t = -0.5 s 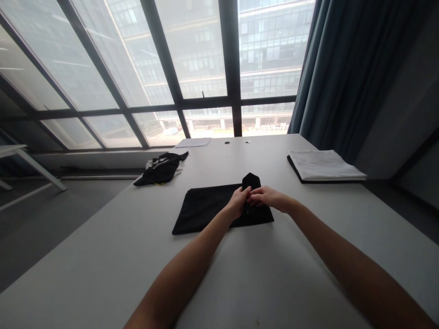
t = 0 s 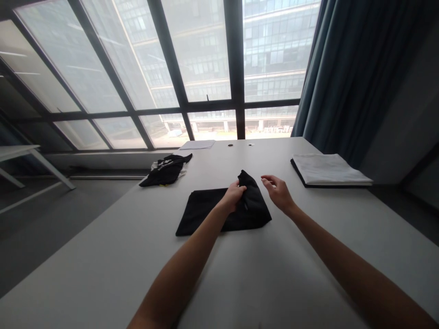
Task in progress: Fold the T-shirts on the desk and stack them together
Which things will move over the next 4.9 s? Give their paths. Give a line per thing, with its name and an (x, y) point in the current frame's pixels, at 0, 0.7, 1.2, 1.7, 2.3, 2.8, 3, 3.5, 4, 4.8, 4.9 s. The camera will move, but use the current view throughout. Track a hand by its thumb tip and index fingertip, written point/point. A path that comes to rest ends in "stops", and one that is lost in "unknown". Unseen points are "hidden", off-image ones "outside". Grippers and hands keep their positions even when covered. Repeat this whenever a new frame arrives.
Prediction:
plain black T-shirt: (226, 208) (209, 209) (209, 211) (220, 220) stops
left hand: (249, 187)/(249, 182) (196, 198)/(198, 190) (194, 206)/(198, 197) (190, 194)/(183, 182) (221, 214)/(222, 202) (221, 211)/(220, 197) (222, 211)/(215, 195) (222, 210)/(216, 196) (216, 207)/(212, 195) (227, 214)/(229, 201) (229, 217)/(231, 205)
right hand: (263, 181)/(260, 179) (241, 224)/(233, 204) (242, 225)/(228, 212) (239, 225)/(225, 214) (228, 227)/(226, 215) (228, 207)/(237, 194) (230, 207)/(240, 193) (223, 220)/(227, 205) (227, 212)/(230, 198) (233, 207)/(238, 195) (234, 207)/(238, 195)

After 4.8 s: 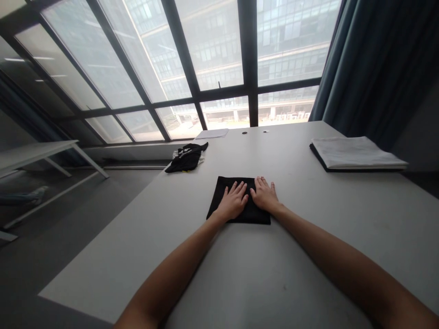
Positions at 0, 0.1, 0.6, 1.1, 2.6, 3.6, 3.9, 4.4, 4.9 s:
left hand: (247, 195)/(247, 184) (249, 198)/(249, 187) (234, 189)/(230, 180) (234, 189)/(231, 180) (234, 189)/(230, 180) (234, 189)/(231, 180) (234, 189)/(230, 180) (233, 189)/(230, 180) (217, 185)/(217, 177)
right hand: (252, 189)/(255, 179) (252, 189)/(255, 179) (252, 188)/(255, 179) (237, 203)/(236, 191) (248, 191)/(250, 180) unknown

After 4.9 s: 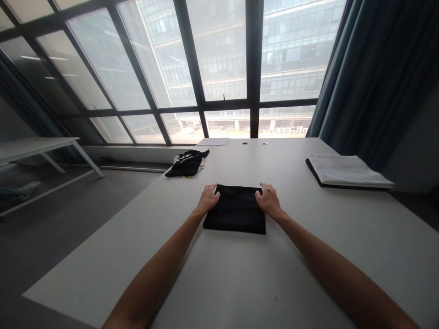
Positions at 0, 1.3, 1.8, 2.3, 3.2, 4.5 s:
plain black T-shirt: (236, 209) (266, 199) (339, 159) (345, 163) (340, 162) (345, 168)
left hand: (217, 192)/(217, 184) (244, 191)/(243, 180) (311, 158)/(305, 145) (326, 161)/(320, 150) (324, 154)/(320, 148) (255, 204)/(253, 194)
right hand: (258, 191)/(261, 184) (284, 191)/(283, 187) (357, 152)/(358, 149) (363, 158)/(363, 156) (352, 156)/(350, 152) (257, 203)/(255, 193)

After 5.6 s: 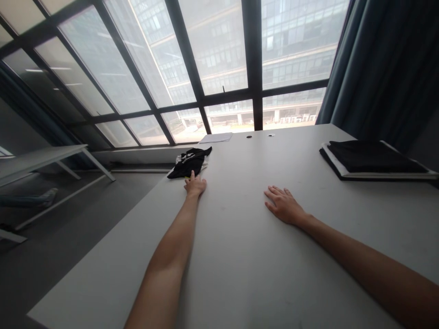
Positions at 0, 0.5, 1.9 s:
black and white printed T-shirt: (190, 163) (197, 163) (226, 177)
left hand: (205, 180)/(203, 177) (216, 174)/(220, 166) (225, 176)/(225, 175)

